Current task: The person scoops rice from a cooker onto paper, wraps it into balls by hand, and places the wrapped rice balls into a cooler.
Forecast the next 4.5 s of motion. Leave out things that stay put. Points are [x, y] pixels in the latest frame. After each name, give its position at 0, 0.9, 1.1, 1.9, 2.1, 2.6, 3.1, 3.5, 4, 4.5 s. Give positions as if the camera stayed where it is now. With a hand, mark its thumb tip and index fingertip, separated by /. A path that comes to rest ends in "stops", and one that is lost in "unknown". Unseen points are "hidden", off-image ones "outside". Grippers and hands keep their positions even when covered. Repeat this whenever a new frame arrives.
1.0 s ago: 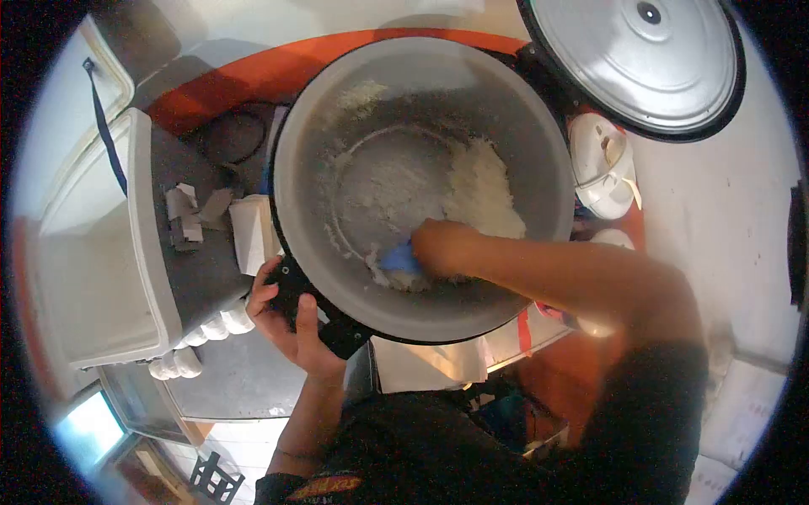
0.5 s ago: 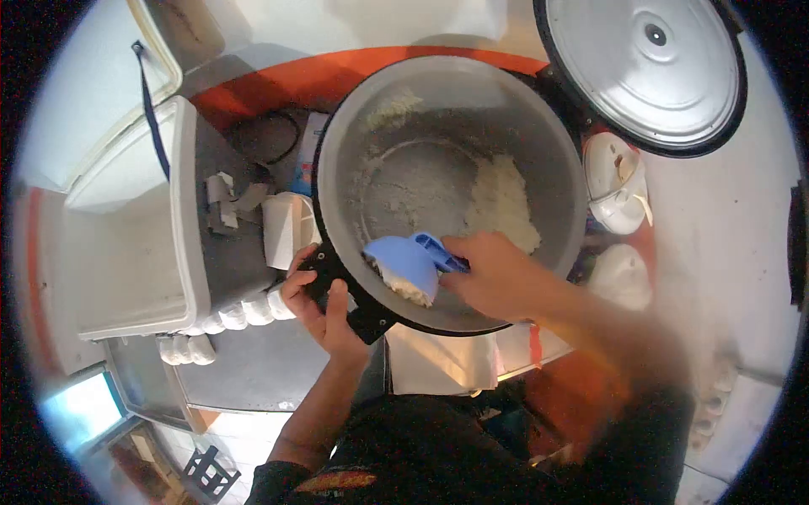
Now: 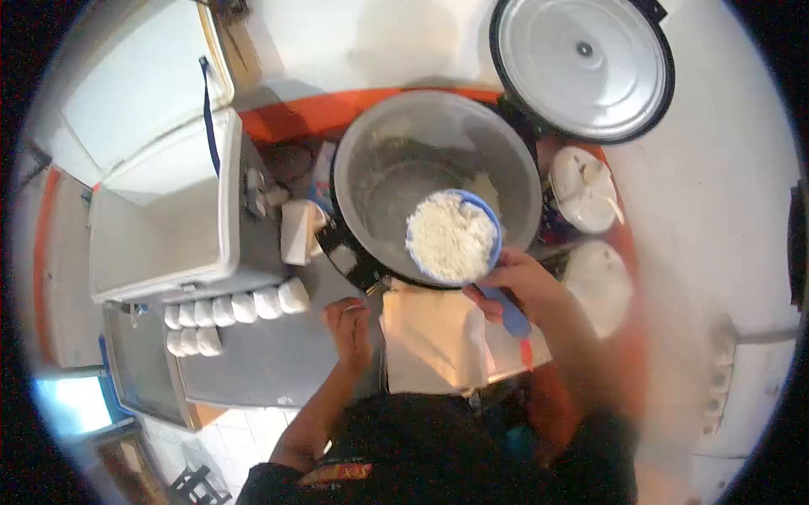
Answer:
blue plastic rice scoop: [470, 252] [446, 337] [493, 310] [516, 280] stops
white wrapping paper sheet: [434, 341] [434, 341] [434, 341] [440, 346] [441, 347] [433, 373] [431, 381] [436, 385] [443, 367] [435, 349]
portion of white rice: [450, 236] [439, 337] [438, 347] [438, 347] [438, 347] hidden hidden hidden hidden hidden
left hand: [364, 314]/[350, 293] [406, 326]/[412, 304] [411, 328]/[418, 307] [416, 330]/[422, 315] [427, 329]/[437, 311] [417, 353]/[423, 349] [401, 348]/[394, 339] [417, 364]/[419, 365] [431, 355]/[427, 350] [416, 336]/[413, 332]
right hand: [473, 277]/[466, 271] [461, 365]/[466, 332] [495, 336]/[508, 306] [452, 313]/[450, 302] [458, 314]/[456, 312] [449, 367]/[437, 341] [455, 375]/[445, 354] [445, 376]/[445, 357] [457, 353]/[462, 350] [454, 335]/[454, 332]

